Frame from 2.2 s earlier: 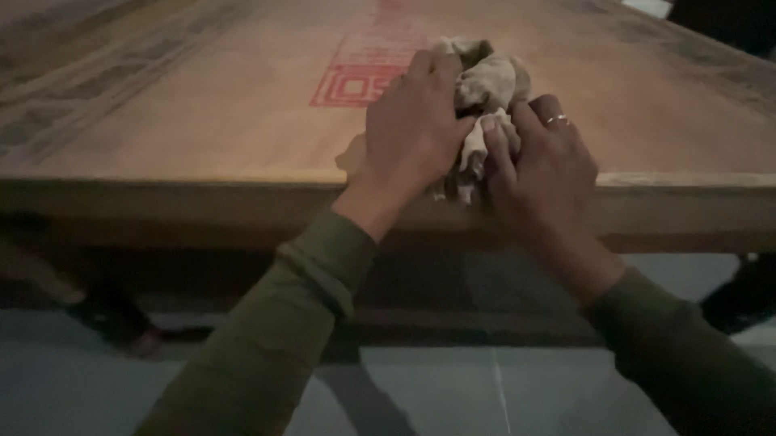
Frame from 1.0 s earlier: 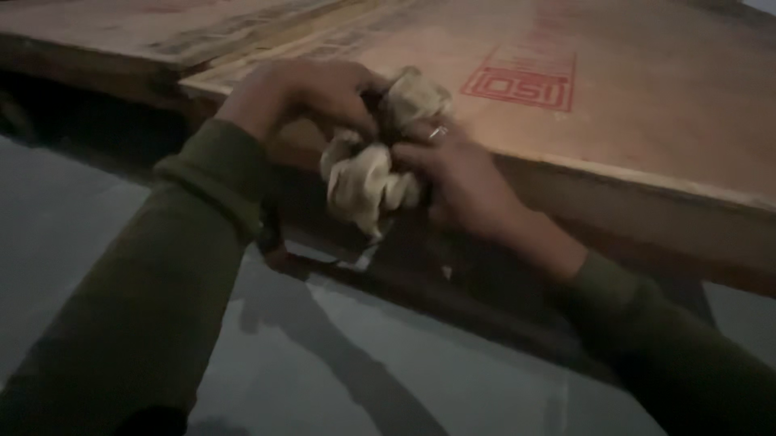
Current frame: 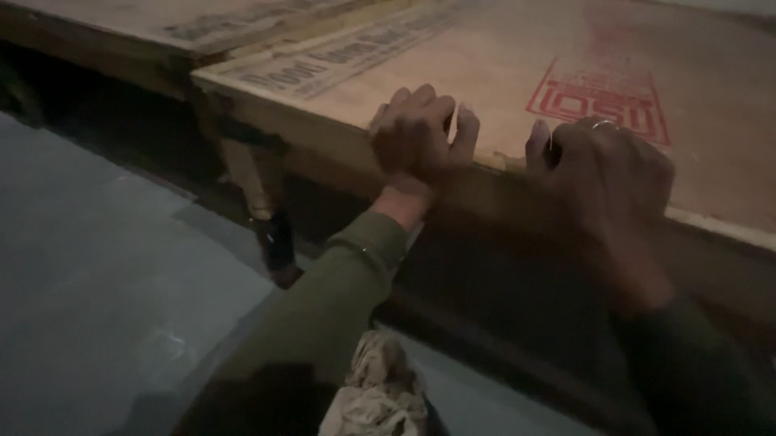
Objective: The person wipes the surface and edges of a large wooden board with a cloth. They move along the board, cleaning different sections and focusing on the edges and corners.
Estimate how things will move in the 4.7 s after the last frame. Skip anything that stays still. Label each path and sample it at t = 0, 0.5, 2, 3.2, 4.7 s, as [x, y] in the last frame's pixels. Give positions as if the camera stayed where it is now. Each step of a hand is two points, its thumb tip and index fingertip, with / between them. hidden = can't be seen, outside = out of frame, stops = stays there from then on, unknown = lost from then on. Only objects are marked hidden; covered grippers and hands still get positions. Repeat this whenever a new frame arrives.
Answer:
left hand: [467, 108]/[447, 129] [446, 99]/[439, 114] [472, 123]/[461, 132] [486, 159]/[468, 125] [272, 137]/[293, 145]
right hand: [542, 133]/[566, 168] [528, 124]/[547, 158] [560, 145]/[571, 186] [732, 153]/[735, 203] [377, 165]/[413, 134]

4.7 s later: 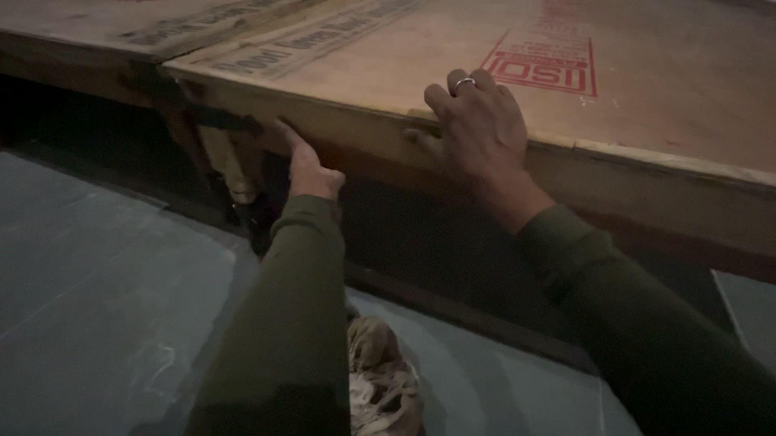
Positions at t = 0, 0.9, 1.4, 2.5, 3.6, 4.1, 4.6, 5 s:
low plywood table with red stamp: [558, 17] [541, 16] [535, 17] [553, 32] [541, 37] [529, 34] [502, 33] [498, 34]
left hand: [288, 123]/[304, 132] [276, 124]/[318, 122] [277, 131]/[321, 122] [270, 82]/[272, 128] [258, 105]/[280, 154] [255, 109]/[286, 152] [257, 115]/[289, 163] [242, 137]/[248, 171]
right hand: [408, 135]/[441, 102] [405, 135]/[437, 106] [405, 139]/[437, 113] [416, 146]/[448, 124] [398, 150]/[435, 122] [392, 152]/[431, 128] [394, 156]/[429, 135] [396, 177]/[440, 152]

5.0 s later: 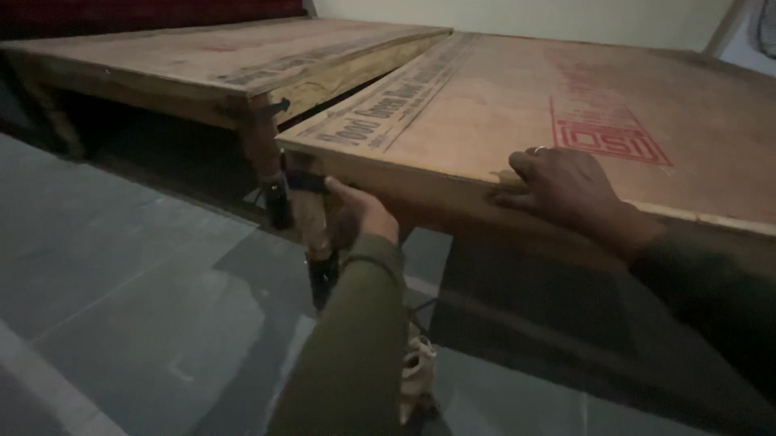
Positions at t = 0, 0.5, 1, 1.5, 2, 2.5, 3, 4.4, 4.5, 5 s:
low plywood table with red stamp: [582, 90] [622, 86] [597, 98] stops
left hand: [349, 164]/[338, 195] [342, 117]/[319, 132] [535, 77]/[510, 73] [646, 171]/[622, 121] [730, 215]/[753, 163] outside outside [451, 93]/[439, 89] [441, 96]/[429, 95] [435, 88]/[428, 97]
right hand: [494, 201]/[532, 182] [508, 196]/[544, 179] [594, 131]/[625, 143] outside outside outside outside [452, 141]/[463, 132] [455, 150]/[468, 137] [455, 145]/[459, 136]

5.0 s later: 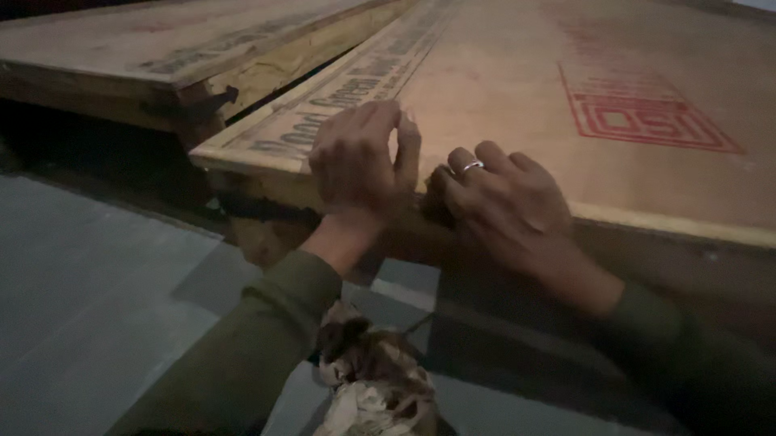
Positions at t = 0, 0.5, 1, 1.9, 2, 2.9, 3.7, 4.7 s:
left hand: [408, 114]/[398, 124] [405, 117]/[394, 136] [390, 96]/[383, 108] [553, 101]/[537, 113] [561, 97]/[544, 107] [562, 97]/[539, 113] [613, 127]/[590, 122] [675, 134]/[652, 125]
right hand: [448, 198]/[454, 184] [441, 191]/[459, 188] [437, 178]/[440, 174] [559, 160]/[569, 157] [563, 154]/[573, 154] [567, 151]/[574, 153] [643, 153]/[662, 167] [699, 159]/[716, 179]

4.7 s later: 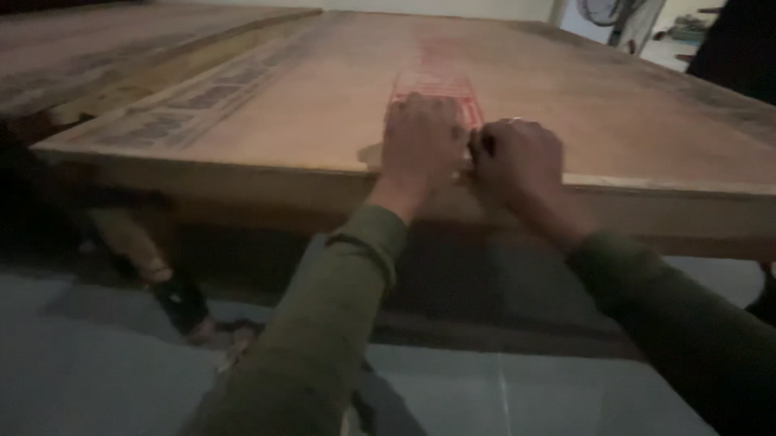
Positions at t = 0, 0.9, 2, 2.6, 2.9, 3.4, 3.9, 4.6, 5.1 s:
low plywood table with red stamp: [434, 63] [434, 63] [363, 114] [342, 121] [318, 134] [336, 149] [343, 127] [280, 93] [316, 79]
left hand: [451, 125]/[440, 120] [291, 99]/[282, 115] [164, 172]/[113, 201] [180, 184]/[138, 192] [168, 191]/[138, 195] [128, 186]/[144, 202] [155, 203]/[178, 192] [96, 183]/[149, 196] [140, 166]/[178, 181]
right hand: [466, 141]/[482, 153] [404, 139]/[423, 154] [207, 225]/[198, 178] [222, 198]/[165, 156] [183, 215]/[131, 177] [138, 201]/[141, 177] [105, 205]/[119, 173] [121, 170]/[152, 172] [108, 160]/[141, 167]

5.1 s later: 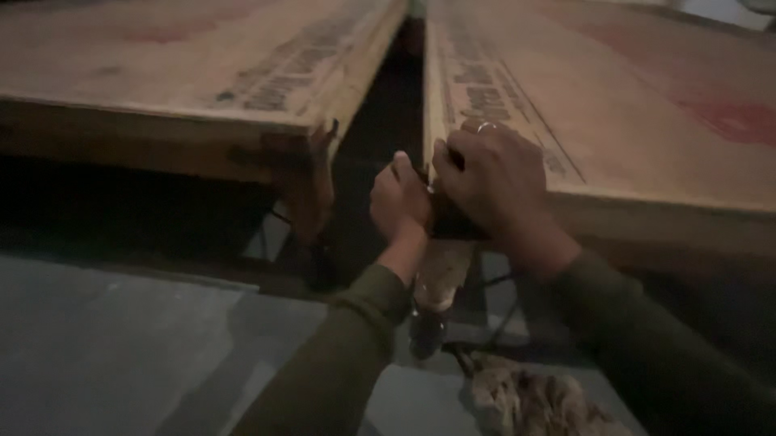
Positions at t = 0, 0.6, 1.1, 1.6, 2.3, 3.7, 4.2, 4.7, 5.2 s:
low plywood table with red stamp: [661, 70] [700, 98] [637, 100] [594, 105] [677, 95] [681, 100] [621, 82] [643, 91] [661, 90]
left hand: [400, 151]/[415, 169] [461, 137]/[448, 148] [455, 128]/[455, 143] [449, 130]/[452, 131] [460, 123]/[460, 142] [527, 126]/[509, 125] [448, 114]/[438, 127] [465, 117]/[454, 129] [461, 105]/[452, 117]
right hand: [437, 147]/[458, 156] [495, 163]/[509, 166] [477, 158]/[488, 159] [472, 137]/[476, 145] [485, 131]/[485, 143] [536, 122]/[537, 140] [474, 136]/[478, 137] [591, 110]/[586, 130] [590, 96]/[585, 119]

